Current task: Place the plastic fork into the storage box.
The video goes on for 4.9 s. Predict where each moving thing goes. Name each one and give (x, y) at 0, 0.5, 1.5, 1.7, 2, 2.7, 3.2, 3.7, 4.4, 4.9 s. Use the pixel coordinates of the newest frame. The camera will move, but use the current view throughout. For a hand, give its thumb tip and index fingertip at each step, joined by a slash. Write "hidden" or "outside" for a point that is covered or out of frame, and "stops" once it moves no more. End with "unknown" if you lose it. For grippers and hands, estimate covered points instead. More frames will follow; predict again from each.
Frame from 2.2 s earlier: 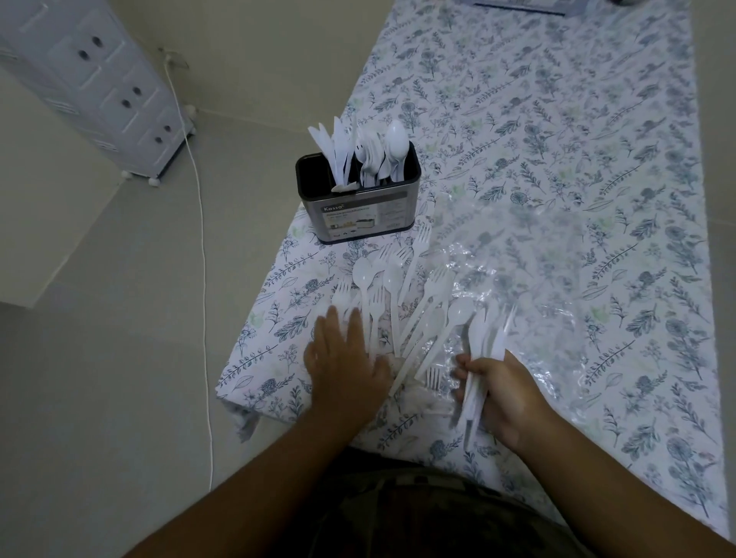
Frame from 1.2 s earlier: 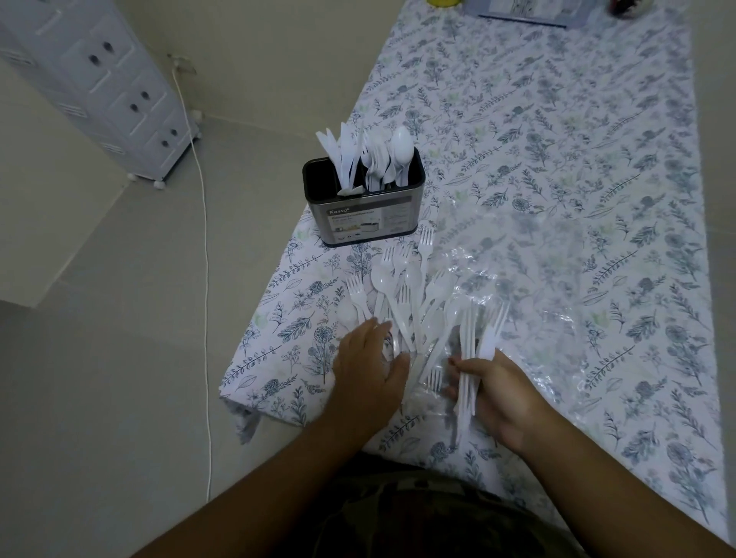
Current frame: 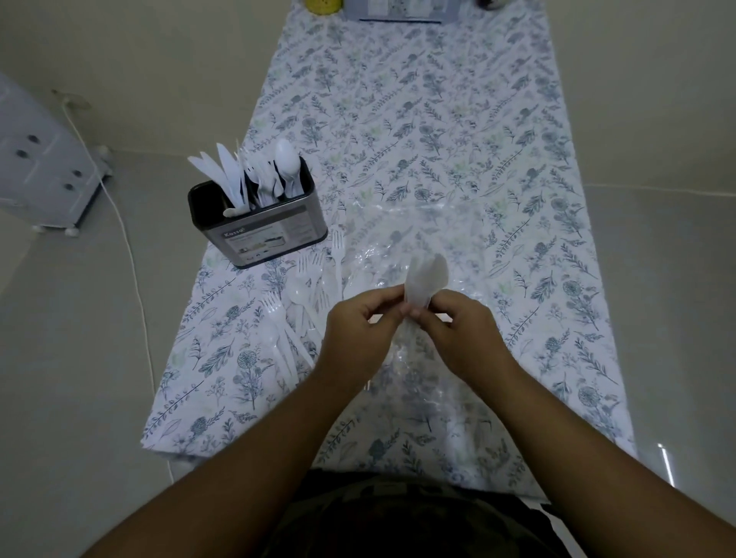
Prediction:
bunch of white plastic knives: (421, 290) (424, 299) (401, 310) (376, 301) (286, 240) (197, 174) (201, 189) stops
bunch of white plastic forks: (285, 326) (285, 326) (285, 326) (285, 326) (285, 326) (285, 326) (285, 326) (285, 326) (285, 315) (304, 341)
left hand: (405, 306)/(412, 285) (413, 315)/(409, 304) (390, 329)/(389, 313) (363, 322)/(365, 311) (274, 268)/(275, 250) (191, 203)/(189, 188) (200, 220)/(187, 235) (270, 338)/(258, 351) (298, 321)/(282, 331) (308, 332)/(305, 342)
right hand: (410, 308)/(414, 320) (418, 317)/(435, 327) (400, 329)/(411, 343) (379, 322)/(387, 333) (285, 272)/(287, 275) (192, 195)/(208, 198) (215, 191)/(218, 186) (293, 317)/(292, 313) (320, 352)/(315, 347) (306, 329)/(309, 327)

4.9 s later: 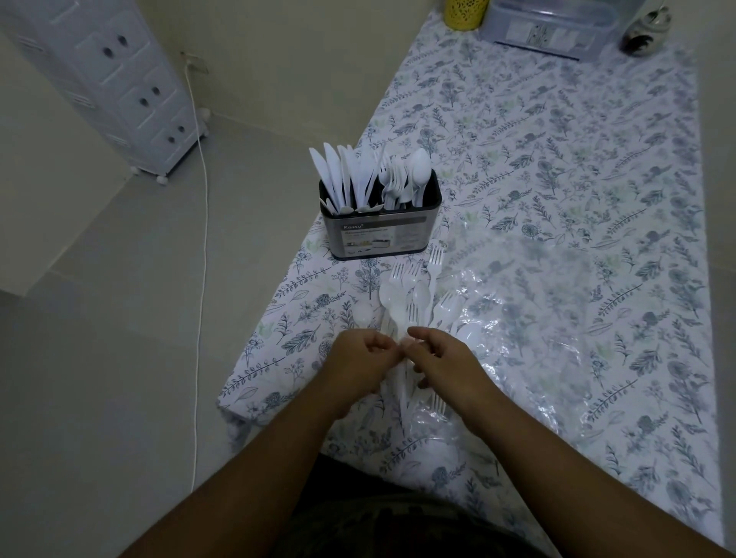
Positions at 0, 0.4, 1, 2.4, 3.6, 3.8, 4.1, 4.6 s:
bunch of white plastic forks: (401, 351) (452, 348) (448, 358) (428, 378) (439, 358) stops
left hand: (406, 342)/(398, 351) (392, 324)/(391, 321) (404, 368)/(391, 378) (423, 356)/(427, 358) (429, 360)/(432, 335) (430, 359)/(420, 338) (425, 368)/(422, 351) (423, 372)/(418, 340)
right hand: (405, 339)/(404, 337) (444, 349)/(435, 360) (442, 352)/(427, 357) (424, 368)/(409, 361) (434, 355)/(422, 340) (430, 358)/(421, 353) (426, 363)/(417, 362) (430, 357)/(424, 361)

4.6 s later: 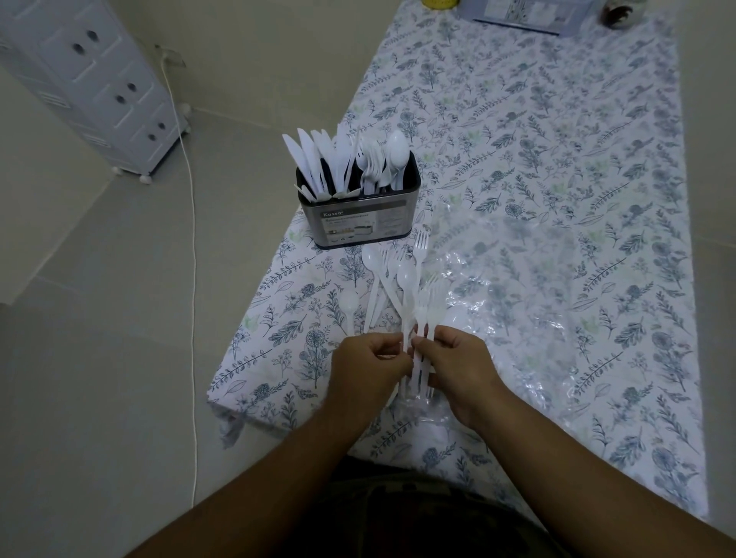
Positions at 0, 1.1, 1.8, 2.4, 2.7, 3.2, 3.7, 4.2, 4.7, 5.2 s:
bunch of white plastic forks: (420, 345) (412, 345) (420, 346) (420, 348) (418, 348) (421, 351) (434, 357) (430, 349) (432, 345) (450, 346)
left hand: (408, 355)/(403, 324) (411, 347)/(412, 330) (376, 296)/(372, 289) (386, 309)/(378, 299) (378, 349)/(373, 338) (408, 347)/(416, 338) (397, 307)/(387, 305) (398, 346)/(396, 343) (425, 358)/(427, 331) (419, 268)/(415, 275)
right hand: (415, 340)/(409, 344) (412, 342)/(414, 332) (412, 348)/(416, 339) (414, 345)/(420, 336) (413, 348)/(413, 339) (419, 350)/(419, 341) (430, 357)/(426, 352) (423, 347)/(425, 339) (426, 344)/(432, 332) (442, 347)/(441, 337)

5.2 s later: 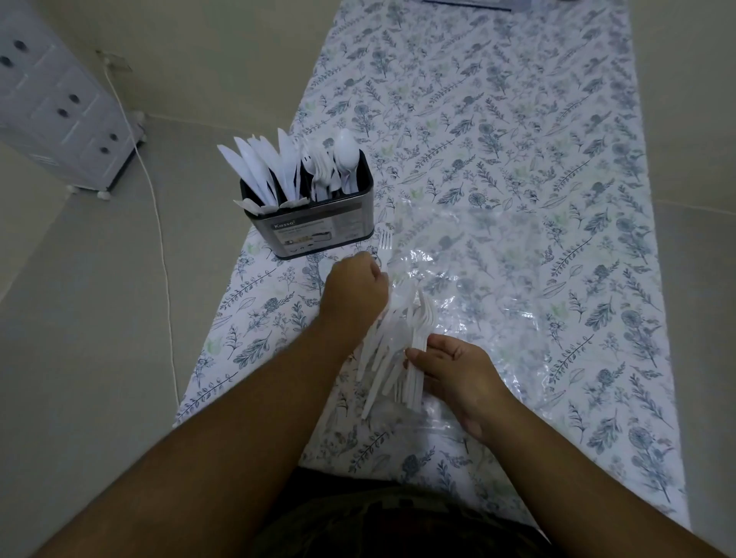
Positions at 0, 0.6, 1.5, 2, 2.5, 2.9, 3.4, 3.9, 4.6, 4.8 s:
bunch of white plastic forks: (419, 351) (451, 314) (450, 370) (449, 365) (425, 383) (426, 383) (440, 377) (440, 362) (424, 367) (419, 361)
white plastic fork: (384, 260) (426, 238) hidden hidden hidden hidden hidden hidden hidden hidden
white plastic fork: (401, 389) (401, 389) (398, 376) (378, 358) (395, 344) hidden hidden hidden hidden hidden
left hand: (382, 273)/(377, 280) (425, 243)/(419, 231) (419, 386)/(393, 385) (380, 377)/(384, 362) (400, 354)/(399, 344) (393, 339)/(385, 326) (387, 331)/(380, 330) (417, 362)/(414, 335) (415, 362)/(413, 394) (410, 360)/(418, 360)
right hand: (410, 353)/(409, 342) (446, 315)/(441, 313) (435, 373)/(450, 387) (438, 369)/(445, 365) (419, 392)/(411, 383) (415, 398)/(411, 378) (428, 385)/(422, 371) (430, 362)/(424, 349) (426, 345)/(410, 347) (427, 356)/(413, 350)

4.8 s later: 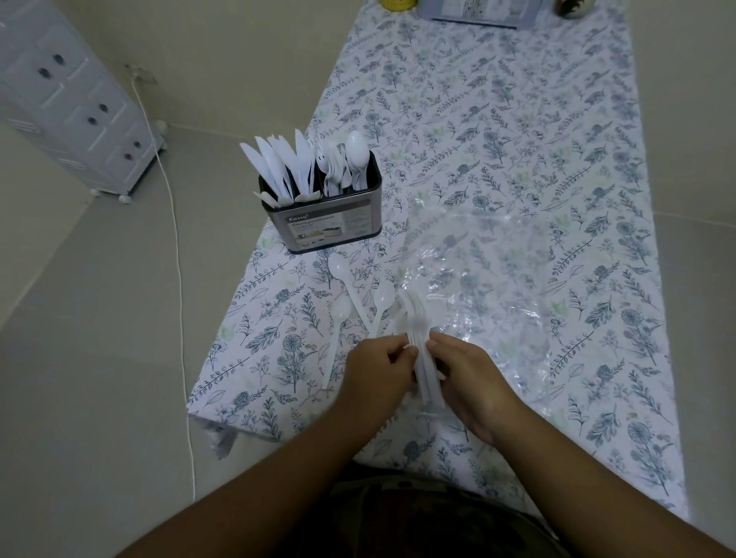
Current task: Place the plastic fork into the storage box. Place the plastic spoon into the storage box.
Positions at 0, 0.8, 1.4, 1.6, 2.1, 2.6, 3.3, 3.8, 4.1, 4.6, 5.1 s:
bunch of white plastic forks: (422, 349) (374, 278) (328, 129) (325, 126) (328, 167) stops
white plastic spoon: (336, 336) (336, 336) (336, 336) (336, 336) (336, 336) (336, 336) (376, 331) (420, 321) (415, 333) (421, 336) (430, 335)
white plastic spoon: (351, 288) (351, 288) (351, 288) (351, 288) (351, 288) (351, 288) (351, 288) (334, 271) (391, 303) hidden hidden
white plastic spoon: (379, 309) (379, 309) (379, 309) (379, 309) (379, 309) (379, 309) (379, 309) (379, 309) (380, 309) (382, 308) (398, 310)
left hand: (414, 346)/(421, 347) (366, 288)/(361, 267) (318, 135)/(316, 115) (316, 131)/(313, 108) (305, 176)/(309, 168) (338, 280)/(337, 278) (373, 342)/(374, 338) (348, 296)/(341, 282) (383, 316)/(381, 306) (389, 320)/(383, 315) (401, 329)/(400, 311)
right hand: (430, 344)/(417, 340) (377, 290)/(363, 281) (327, 141)/(321, 127) (327, 136)/(323, 124) (344, 181)/(348, 168) (368, 273)/(365, 264) (381, 325)/(378, 322) (426, 328)/(414, 326) (411, 325)/(408, 313) (420, 338)/(419, 324) (426, 342)/(425, 324)

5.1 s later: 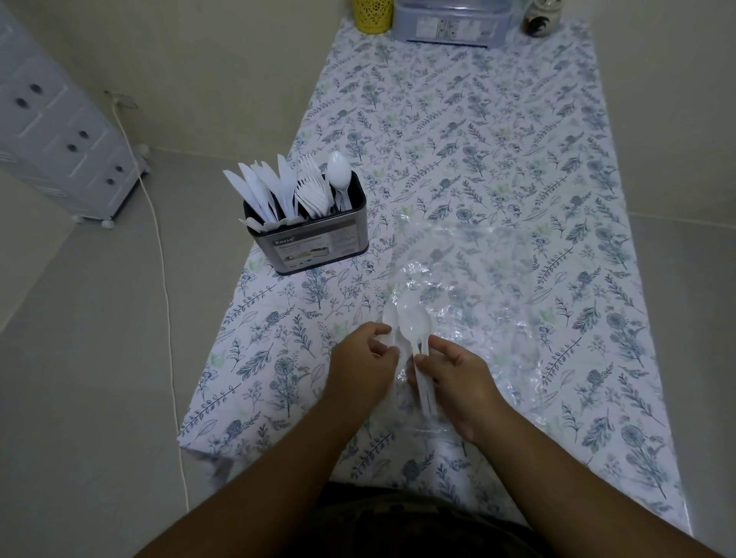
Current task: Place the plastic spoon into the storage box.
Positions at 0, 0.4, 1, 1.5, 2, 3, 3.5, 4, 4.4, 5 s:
white plastic spoon: (422, 351) (413, 365) (437, 366) (426, 351) (426, 366) (428, 379) (436, 363) (416, 355) (401, 354) (361, 221)
white plastic spoon: (389, 328) (406, 353) hidden hidden hidden hidden hidden hidden hidden hidden
white plastic spoon: hidden hidden (389, 330) (419, 345) hidden hidden hidden hidden hidden hidden
white plastic spoon: hidden hidden hidden hidden (379, 360) (390, 332) (427, 357) hidden hidden hidden
left hand: (393, 347)/(391, 328) (402, 344)/(405, 332) (384, 335)/(385, 321) (420, 358)/(419, 334) (383, 369)/(381, 354) (410, 345)/(413, 359) (424, 377)/(430, 358) (413, 360)/(409, 323) (401, 354)/(401, 335) (370, 228)/(364, 213)
right hand: (418, 358)/(416, 339) (413, 355)/(405, 338) (434, 360)/(433, 345) (431, 344)/(427, 332) (424, 363)/(421, 349) (424, 375)/(422, 362) (433, 360)/(432, 344) (416, 356)/(418, 339) (408, 348)/(400, 334) (371, 239)/(372, 224)

